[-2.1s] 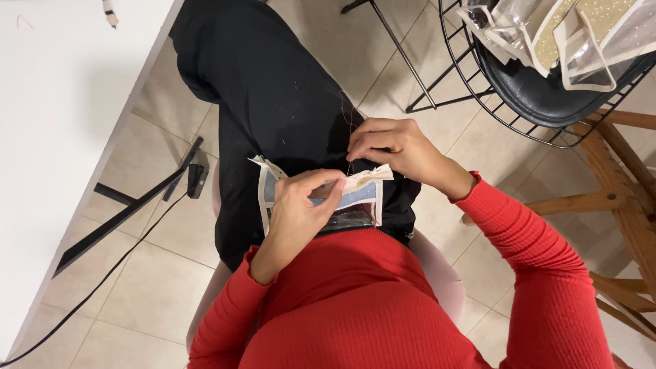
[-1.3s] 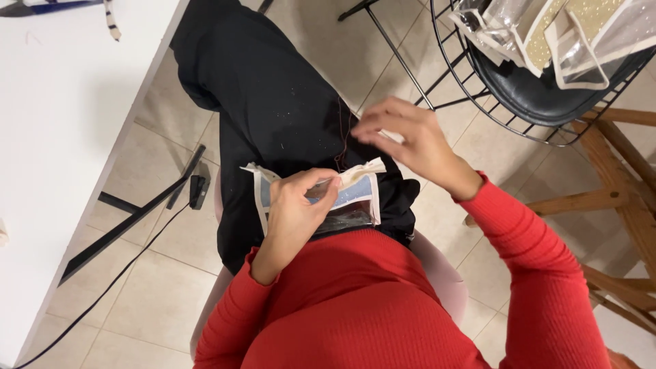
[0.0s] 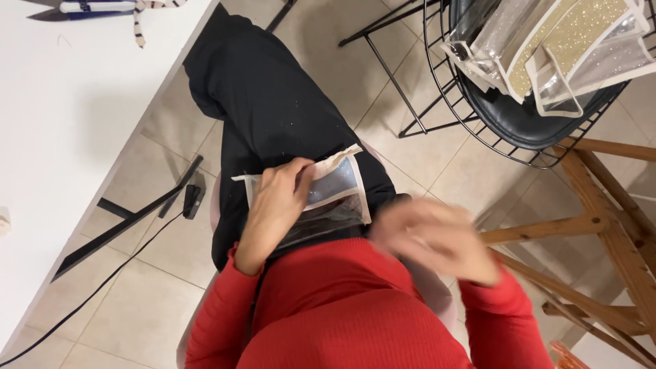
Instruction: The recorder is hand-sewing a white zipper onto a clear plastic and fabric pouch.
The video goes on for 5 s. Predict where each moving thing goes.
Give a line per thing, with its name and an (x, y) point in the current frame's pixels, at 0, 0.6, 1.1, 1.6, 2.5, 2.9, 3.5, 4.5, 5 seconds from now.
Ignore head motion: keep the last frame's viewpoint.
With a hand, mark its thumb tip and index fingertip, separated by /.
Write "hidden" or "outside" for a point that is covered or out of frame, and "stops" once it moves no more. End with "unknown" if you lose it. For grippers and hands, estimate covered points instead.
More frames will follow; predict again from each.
clear plastic and blue fabric pouch with white zipper: (311, 200) (313, 205) (313, 210) (322, 220) (315, 224) (315, 224) (319, 225) (317, 218) (317, 200)
sewing needle with red thread: (377, 236) (336, 194) (331, 194) (332, 199) (326, 198) (323, 198) (327, 201) (316, 199) (322, 199)
left hand: (311, 170)/(319, 170) (318, 185)/(321, 182) (323, 192)/(327, 193) (327, 210)/(331, 212) (318, 215)/(320, 214) (317, 211)/(321, 211) (318, 212)/(322, 214) (312, 198)/(317, 192) (318, 168)/(321, 169)
right hand: (393, 237)/(391, 248) (340, 200)/(344, 202) (338, 199)/(340, 202) (332, 202)/(332, 198) (345, 68)/(344, 72) (326, 191)/(324, 195) (328, 196)/(328, 201) (330, 213)/(324, 212) (419, 229)/(415, 217)

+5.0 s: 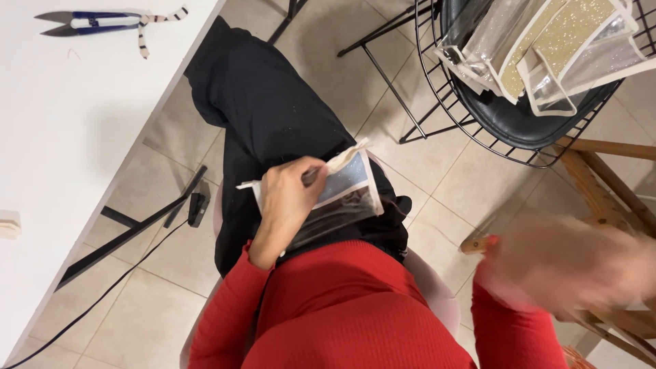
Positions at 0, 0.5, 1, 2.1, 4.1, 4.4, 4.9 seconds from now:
clear plastic and blue fabric pouch with white zipper: (323, 200) (320, 206) (322, 216) (327, 209) (331, 213) stops
sewing needle with red thread: (328, 195) (332, 196) (337, 198) (334, 194) (353, 86) (328, 182) (331, 183)
left hand: (323, 169)/(326, 170) (304, 189)/(314, 192) (322, 201)/(326, 193) (322, 195)/(327, 191) stops
right hand: (423, 222)/(419, 210) (366, 172)/(368, 172) (342, 209)/(341, 207) (338, 199)/(339, 204) (351, 106)/(332, 109) (335, 171)/(331, 175) (337, 173)/(335, 177)

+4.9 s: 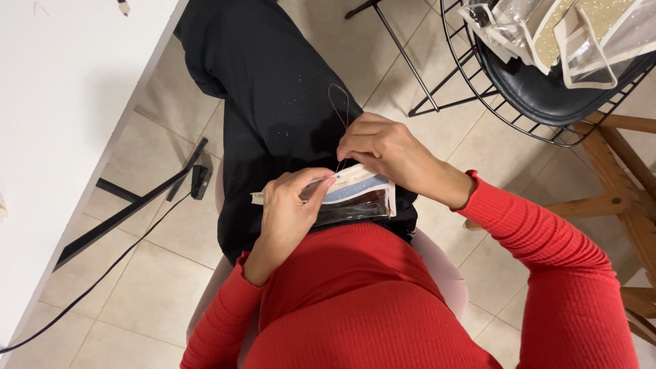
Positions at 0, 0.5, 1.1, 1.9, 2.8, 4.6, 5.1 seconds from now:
clear plastic and blue fabric pouch with white zipper: (334, 199) (334, 199) (337, 201) (333, 185) (330, 188) (341, 191) (342, 193)
sewing needle with red thread: (338, 166) (338, 170) (336, 169) (344, 230) (330, 162) hidden (337, 154)
left hand: (330, 180)/(335, 175) (330, 179)/(337, 177) (330, 176)/(337, 176) (315, 158)/(319, 158) (312, 162)/(314, 157) (327, 174)/(329, 168) (326, 171)/(329, 168)
right hand: (344, 156)/(342, 160) (341, 156)/(340, 166) (338, 167)/(336, 175) (373, 255)/(362, 241) (335, 169)/(338, 171) outside (345, 146)/(342, 157)

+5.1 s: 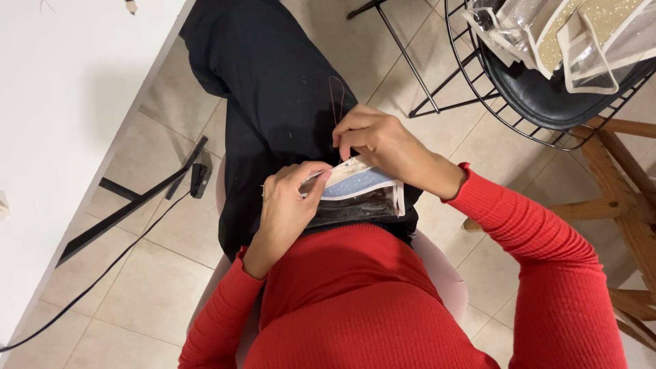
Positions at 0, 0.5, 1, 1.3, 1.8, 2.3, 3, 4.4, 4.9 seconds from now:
clear plastic and blue fabric pouch with white zipper: (343, 195) (345, 195) (344, 196) (344, 196) (344, 197) (345, 196) (349, 169) (340, 175) (345, 180)
sewing needle with red thread: (339, 156) (337, 159) (336, 163) (336, 163) (336, 164) (337, 164) (398, 203) (334, 146) (328, 155)
left hand: (329, 173)/(331, 169) (328, 175)/(331, 169) (329, 175)/(333, 169) (328, 176)/(334, 172) (329, 176)/(334, 170) (330, 174)/(332, 171) (322, 143)/(327, 138) (318, 152)/(319, 147) (328, 162)/(326, 162)
right hand: (347, 148)/(345, 158) (345, 145)/(336, 155) (345, 148)/(334, 157) (346, 149)/(335, 156) (344, 149)/(334, 161) (338, 158)/(329, 160) (456, 199)/(446, 215) (342, 148)/(339, 145) (351, 148)/(350, 138)

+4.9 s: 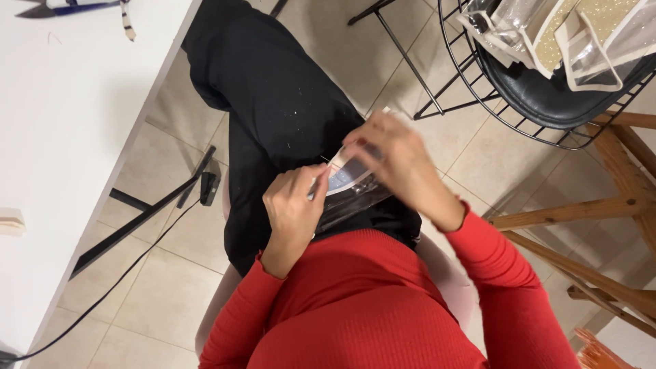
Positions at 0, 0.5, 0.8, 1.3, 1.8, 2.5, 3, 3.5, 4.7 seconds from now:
sewing needle with red thread: (327, 162) (336, 110) (364, 25) (328, 166) (338, 170) (338, 173) (336, 173) (328, 182) (326, 162)
left hand: (327, 169)/(325, 169) (338, 176)/(334, 187) (338, 174)/(329, 197) (334, 181)/(331, 174) (331, 182)/(334, 176) (333, 183)/(338, 178) (334, 181)/(337, 175) (319, 161)/(323, 159) (311, 162)/(314, 159)
right hand: (348, 155)/(347, 145) (338, 86)/(337, 92) outside (332, 152)/(330, 162) (339, 158)/(339, 166) (340, 166)/(338, 172) (337, 169)/(333, 171) (359, 201)/(345, 207) (334, 172)/(336, 174)

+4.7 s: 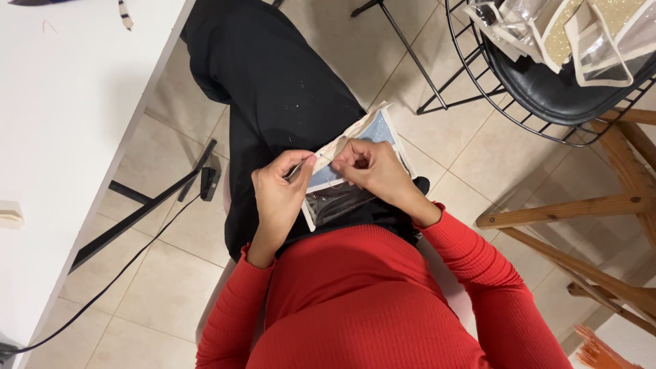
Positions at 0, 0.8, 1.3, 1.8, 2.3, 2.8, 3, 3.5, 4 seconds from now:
clear plastic and blue fabric pouch with white zipper: (341, 179) (342, 181) (344, 185) (352, 190) (349, 196) (352, 189) (352, 188) stops
sewing needle with red thread: (327, 158) (327, 159) (329, 164) (334, 173) (338, 176) (337, 175) (335, 183) stops
left hand: (312, 158)/(316, 156) (309, 163)/(317, 157) (312, 168)/(322, 161) (329, 184)/(331, 177) (331, 188)/(336, 188) (331, 182)/(334, 177) (330, 182)/(333, 177) (324, 179)/(325, 175) (326, 180)/(328, 177)
right hand: (335, 168)/(338, 170) (335, 167)/(337, 172) (336, 168)/(340, 174) (351, 152)/(351, 150) (345, 178)/(341, 169) (338, 190)/(338, 186) (338, 196)/(339, 186) (339, 193)/(334, 189) (341, 194)/(333, 190)

